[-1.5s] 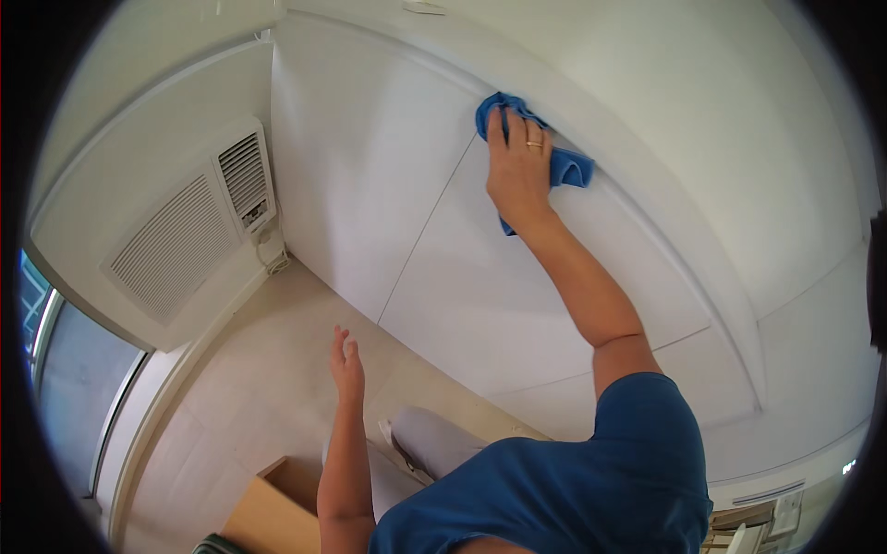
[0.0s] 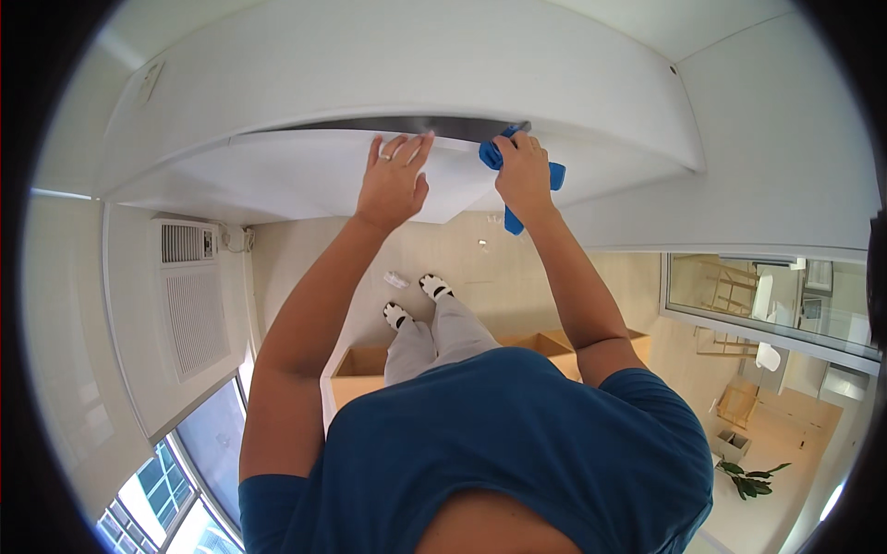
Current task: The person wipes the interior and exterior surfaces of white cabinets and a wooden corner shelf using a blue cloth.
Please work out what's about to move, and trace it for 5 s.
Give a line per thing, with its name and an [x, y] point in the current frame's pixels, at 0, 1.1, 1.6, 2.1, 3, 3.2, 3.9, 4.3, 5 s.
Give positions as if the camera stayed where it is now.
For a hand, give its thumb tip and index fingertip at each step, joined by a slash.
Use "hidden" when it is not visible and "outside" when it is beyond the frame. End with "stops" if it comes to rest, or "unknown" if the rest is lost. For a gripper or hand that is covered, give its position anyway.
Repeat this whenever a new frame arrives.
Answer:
blue cloth: [518, 169] [355, 184] [405, 125] [344, 142] [453, 213] [447, 198] [332, 193] [423, 194] [395, 159]
white base cabinet door: [353, 173] [269, 246] [269, 246] [269, 246] [269, 246] [269, 246] [260, 309] [272, 290] [289, 308]
left hand: [418, 175]/[429, 138] [259, 289]/[234, 265] [342, 238]/[330, 216] [360, 240]/[348, 221] [370, 251]/[357, 237] [364, 260]/[349, 246] [339, 365]/[338, 383] [305, 377]/[304, 395] [312, 398]/[307, 410]
right hand: [507, 161]/[497, 141] [349, 174]/[342, 156] [383, 116]/[389, 101] [327, 152]/[322, 131] [453, 180]/[461, 168] [439, 172]/[446, 158] [340, 207]/[323, 204] [416, 190]/[422, 176] [385, 160]/[390, 156]

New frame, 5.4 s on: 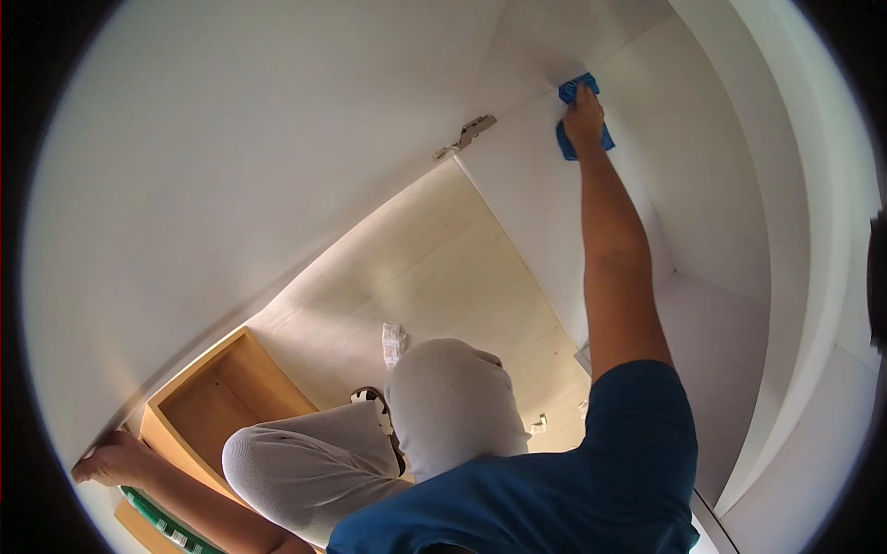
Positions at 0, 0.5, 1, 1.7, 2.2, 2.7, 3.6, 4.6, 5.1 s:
blue cloth: [582, 116] [510, 178] [599, 136] [520, 192] [498, 242] [358, 119] [265, 285] hidden hidden
white base cabinet door: [222, 166] [219, 169] [235, 177] [236, 153] [95, 192] [83, 223] hidden hidden hidden
right hand: [563, 103]/[573, 84] [522, 176]/[522, 152] [593, 141]/[605, 124] [494, 204]/[517, 177] [496, 257]/[535, 215] [294, 160]/[416, 91] [270, 302]/[248, 305] unknown

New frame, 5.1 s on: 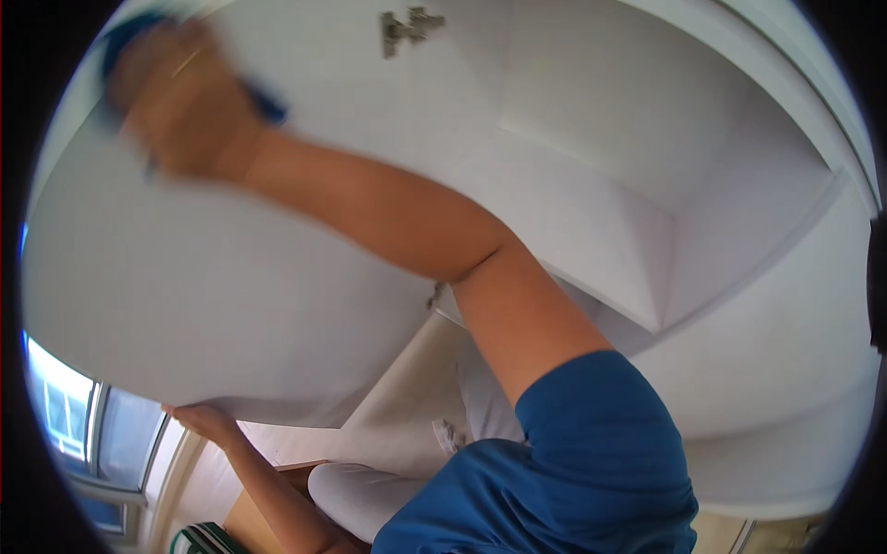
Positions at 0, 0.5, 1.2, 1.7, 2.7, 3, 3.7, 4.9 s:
blue cloth: [146, 55] [407, 90] [542, 156] [639, 28] [499, 189] [660, 257] [679, 511] [554, 202]
white base cabinet door: [243, 263] [280, 198] [276, 210] [271, 220] [279, 236] [285, 265] [443, 235] [359, 192]
left hand: [166, 399]/[169, 375] [149, 374]/[159, 362] [160, 376]/[166, 370] [152, 388]/[159, 380] [157, 389]/[161, 375] [96, 364]/[108, 359] [464, 477]/[445, 379] [103, 355]/[149, 208]

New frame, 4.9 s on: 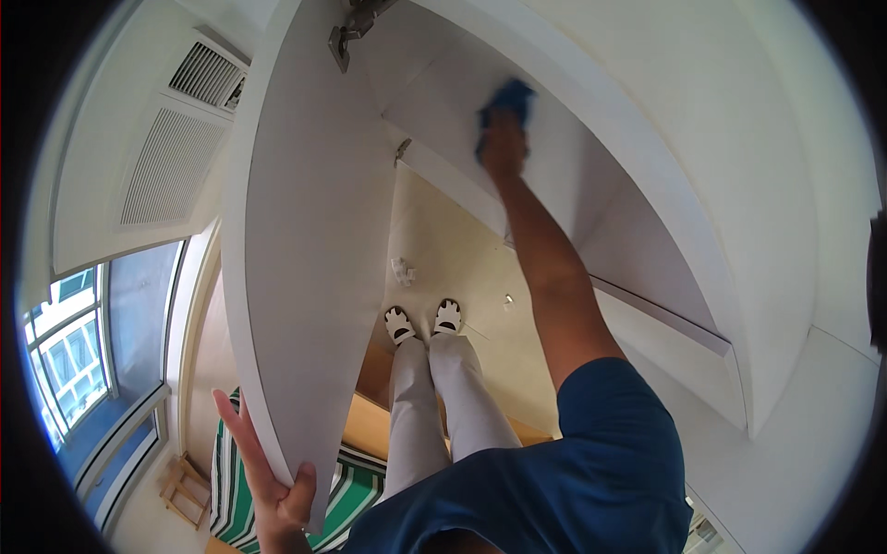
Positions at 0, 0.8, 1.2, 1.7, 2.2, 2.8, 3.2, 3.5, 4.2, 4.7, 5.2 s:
blue cloth: [506, 111] [552, 414] [527, 374] [526, 279] [91, 190] hidden [59, 204] [109, 213] [284, 25] [372, 10] [418, 73]
white base cabinet door: [312, 263] [472, 230] [451, 161] stops
white base cabinet door: [275, 66] [275, 66] [275, 66] [259, 39] [172, 93] [101, 146] [84, 122] [84, 122] [139, 111] [140, 106] [148, 109]
left hand: [313, 474]/[223, 391] [598, 331]/[526, 251] [302, 10]/[233, 36] outside/[251, 2] [161, 180]/[136, 133] [91, 255]/[74, 225] [70, 269]/[45, 271] [116, 244]/[93, 190] [136, 233]/[136, 191] [134, 241]/[136, 199] [141, 221]/[145, 185]
right hand: [487, 135]/[494, 119] [553, 413]/[557, 406] [552, 348]/[558, 340] [551, 238]/[555, 242] [87, 150]/[104, 120] unknown

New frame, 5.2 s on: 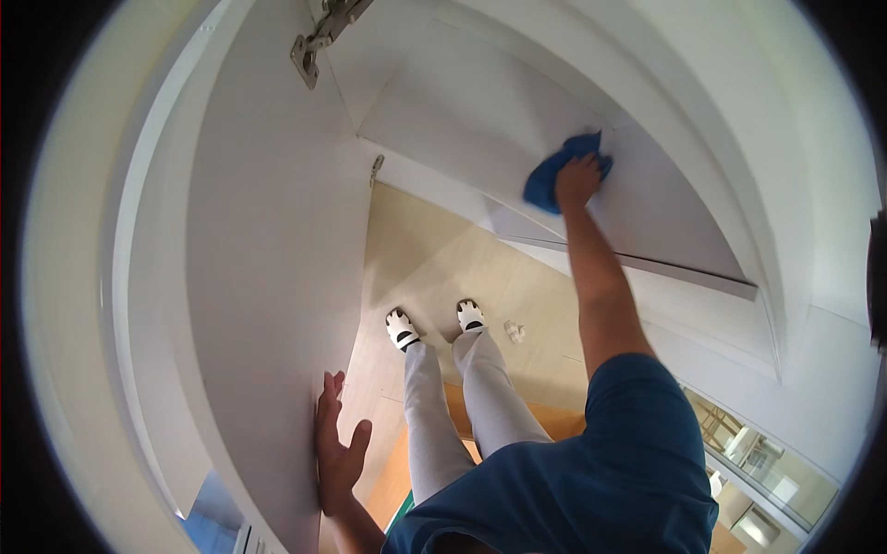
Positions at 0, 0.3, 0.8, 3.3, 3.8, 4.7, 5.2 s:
blue cloth: [561, 173] [546, 242] [412, 95] [512, 152] [396, 176] [521, 292] [620, 348]
white base cabinet door: [270, 263] [278, 263] [241, 251] [305, 281] [305, 281] [305, 281] [400, 197]
left hand: [367, 425]/[329, 376] [359, 408]/[319, 364] [361, 305]/[328, 273] unknown
right hand: [575, 162]/[593, 156] [556, 229]/[564, 210] [390, 124]/[397, 101] [481, 155]/[487, 146] [400, 193]/[388, 181] [504, 281]/[518, 275] [626, 343]/[629, 344]

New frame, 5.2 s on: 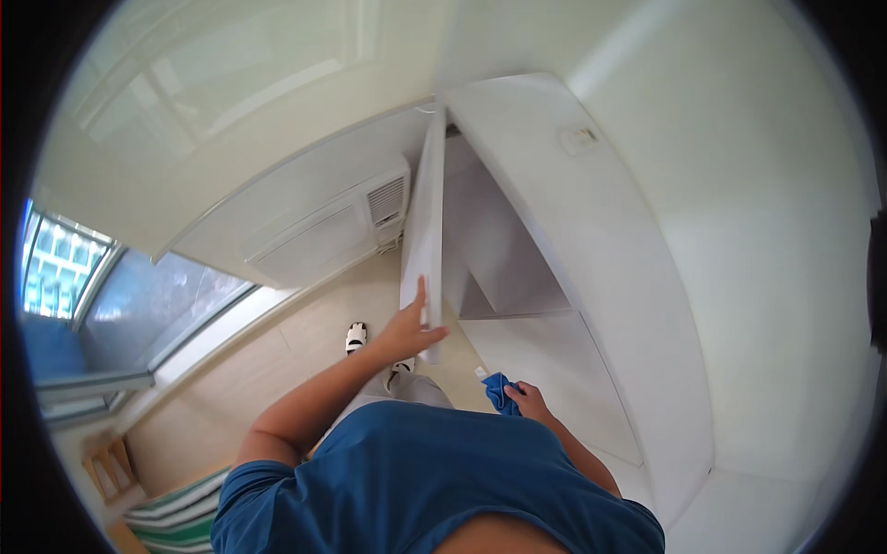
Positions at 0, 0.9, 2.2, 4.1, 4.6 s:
blue cloth: [500, 393] [439, 499] [546, 553] hidden hidden
white base cabinet door: [427, 242] [462, 245] outside stops
left hand: [444, 331]/[420, 276] [517, 245]/[512, 236] unknown
right hand: [505, 388]/[509, 397] [457, 504]/[448, 497] outside unknown

